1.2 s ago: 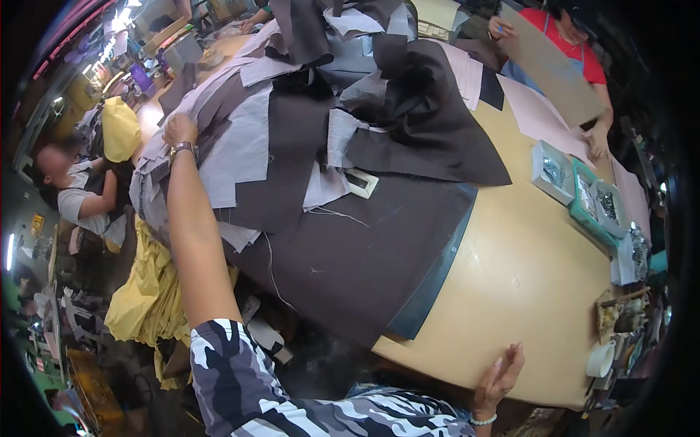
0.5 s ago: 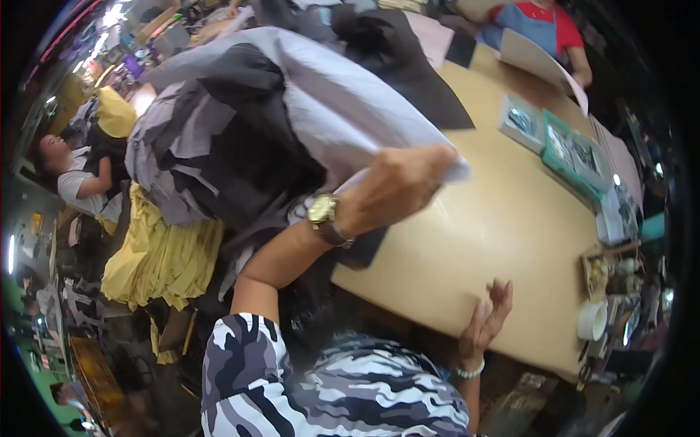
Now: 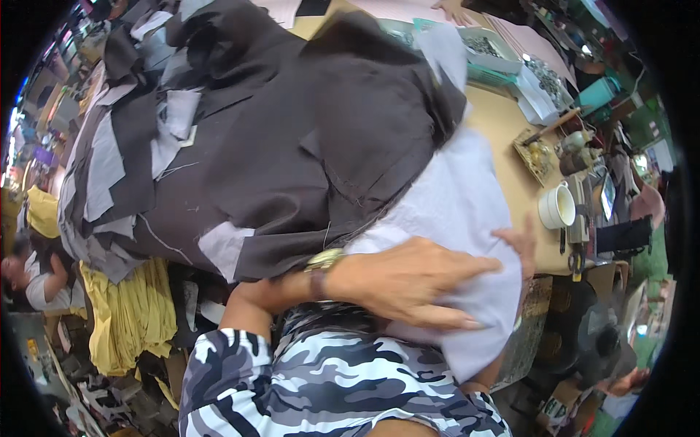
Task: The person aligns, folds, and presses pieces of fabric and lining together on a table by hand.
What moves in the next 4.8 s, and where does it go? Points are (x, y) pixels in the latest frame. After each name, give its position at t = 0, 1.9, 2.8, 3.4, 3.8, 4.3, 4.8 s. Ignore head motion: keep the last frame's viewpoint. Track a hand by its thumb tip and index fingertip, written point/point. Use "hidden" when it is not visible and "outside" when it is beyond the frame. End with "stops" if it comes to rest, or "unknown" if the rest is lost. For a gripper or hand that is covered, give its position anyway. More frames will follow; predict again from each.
dark gray fabric piece with lavender lining: (355, 175) (418, 205) (398, 56) (421, 103) (427, 111) stops
left hand: (460, 321)/(493, 263) (537, 256)/(551, 220) outside (475, 164)/(482, 148) (461, 204)/(476, 170) (459, 241)/(467, 214) (444, 199)/(445, 180)

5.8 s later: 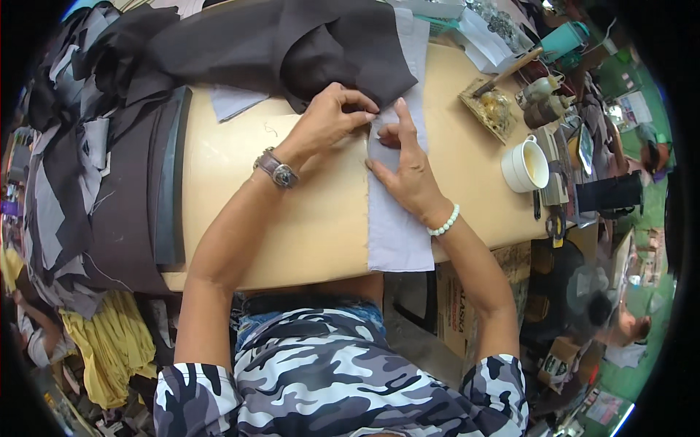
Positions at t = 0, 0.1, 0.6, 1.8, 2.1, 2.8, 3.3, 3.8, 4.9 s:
dark gray fabric piece with lavender lining: (328, 66) (328, 65) (369, 104) (369, 104) (369, 104) (330, 68) (349, 86) (294, 69) (322, 92)
left hand: (368, 115)/(366, 108) (374, 132)/(371, 113) (374, 165)/(368, 102) (348, 116)/(365, 94) (348, 115)/(366, 95) (319, 92)/(325, 72) (205, 87)/(223, 75) outside (264, 129)/(276, 119)
right hand: (374, 160)/(395, 103) (377, 159)/(401, 101) (395, 137)/(372, 122) (396, 248)/(374, 231) (393, 283)/(372, 267) (417, 208)/(440, 169) (514, 201)/(538, 169) (350, 26)/outside (285, 165)/(354, 93)

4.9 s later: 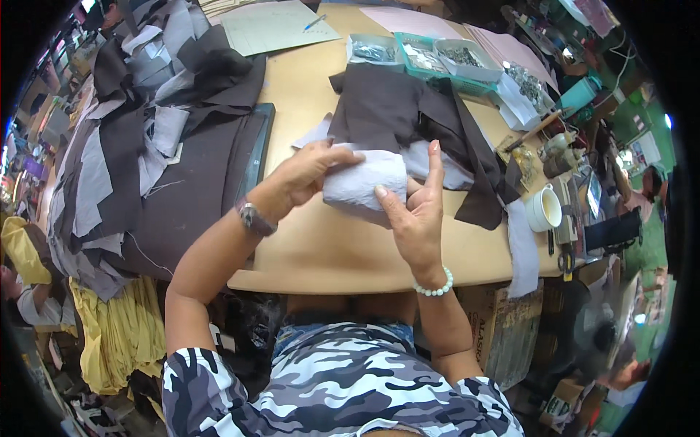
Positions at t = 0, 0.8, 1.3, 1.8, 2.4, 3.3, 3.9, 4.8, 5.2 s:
dark gray fabric piece with lavender lining: (399, 137) (443, 113) (417, 106) (365, 100) (482, 51) (372, 122) (375, 105) (371, 115) (371, 115)
left hand: (359, 158)/(363, 152) outside outside outside unknown
right hand: (380, 189)/(431, 143) (532, 60)/(530, 30) unknown

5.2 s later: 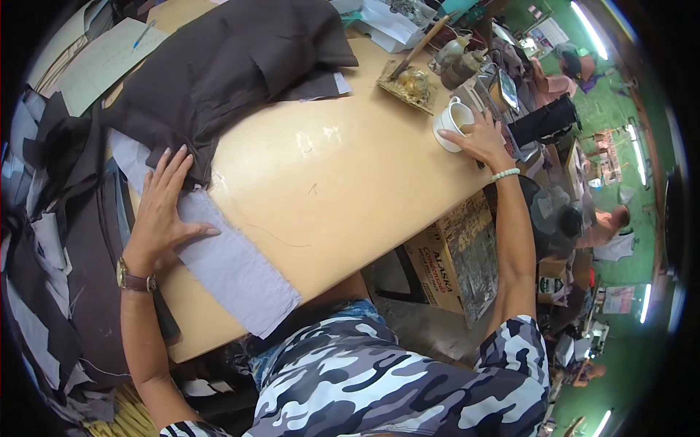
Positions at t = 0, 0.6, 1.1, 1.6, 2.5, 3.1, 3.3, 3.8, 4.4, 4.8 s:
left hand: (211, 236)/(188, 156) (210, 226)/(202, 143) (210, 228)/(207, 144) (209, 225)/(206, 143) (206, 229)/(203, 139) (204, 227)/(201, 136) (207, 225)/(203, 135) (205, 220)/(198, 137) (169, 178)/(151, 149) (172, 222)/(157, 223)
right hand: (443, 137)/(461, 129) (383, 145)/(349, 139) (226, 172)/(197, 179) (229, 177)/(201, 180) (226, 185)/(203, 188) (278, 279)/(247, 283) (266, 250)/(233, 246) (290, 298)/(260, 291) (358, 77)/(367, 41) (365, 82)/(386, 54)

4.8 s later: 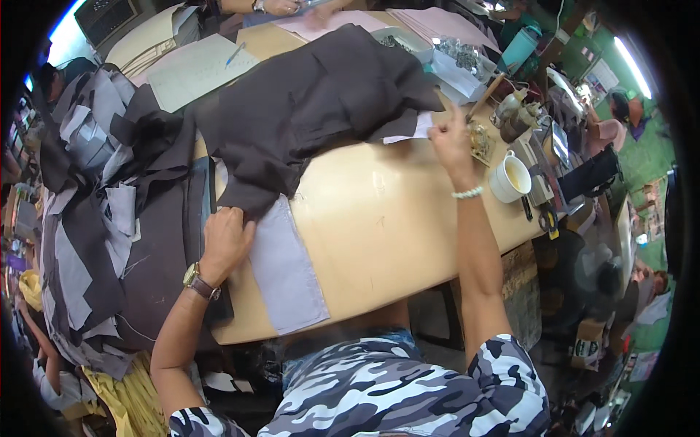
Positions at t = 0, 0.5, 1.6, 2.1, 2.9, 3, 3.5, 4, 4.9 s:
dark gray fabric piece with lavender lining: (306, 115) (363, 172) (435, 243) (508, 318) (513, 290) stops
dark gray fabric piece with lavender lining: hidden hidden hidden hidden hidden hidden (44, 305) (45, 274) (72, 265)
left hand: (251, 223)/(238, 221) (196, 236)/(207, 224) (354, 217)/(363, 195) (531, 285)/(539, 273) (454, 320)/(473, 293) (461, 322)/(473, 295) (213, 250)/(209, 230) (44, 261)/(40, 259) (186, 82)/(184, 76)
right hand: (435, 131)/(454, 107) (510, 273)/(525, 249) (478, 293)/(528, 284) (511, 368)/(536, 379) (543, 341)/(551, 362) (547, 325)/(564, 340) (232, 192)/(236, 144) (239, 214)/(232, 183) (292, 163)/(309, 128)

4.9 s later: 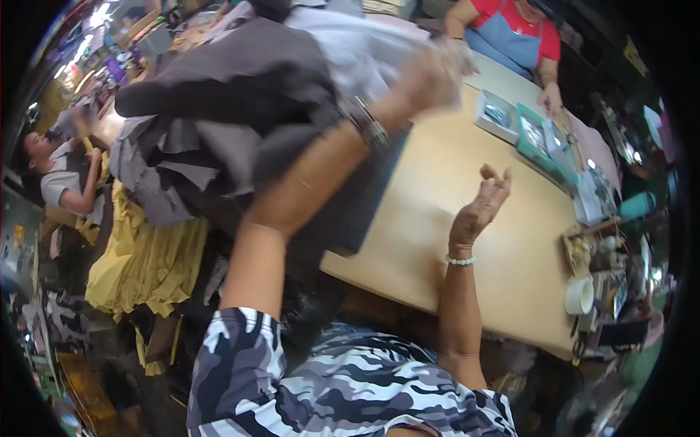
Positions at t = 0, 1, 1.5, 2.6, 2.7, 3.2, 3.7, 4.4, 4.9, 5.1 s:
dark gray fabric piece with lavender lining: (273, 93) (497, 235) (493, 223) (497, 271) (494, 268) (465, 257) (495, 263) (520, 278) (522, 128) (571, 182)
left hand: (462, 70)/(461, 63) (395, 199)/(392, 179) (381, 89)/(375, 79) (479, 267)/(485, 253) (450, 267)/(444, 257) (506, 239)/(506, 231) (543, 255)/(553, 219) (504, 233)/(505, 217) unknown
right hand: (484, 181)/(504, 168) (513, 189)/(530, 171) (574, 175)/(590, 171) (535, 226)/(536, 194) (532, 209)/(536, 179) (542, 208)/(545, 189) (594, 220)/(594, 183) (644, 221)/(657, 184) (648, 298)/(661, 299) (540, 312)/(546, 302)

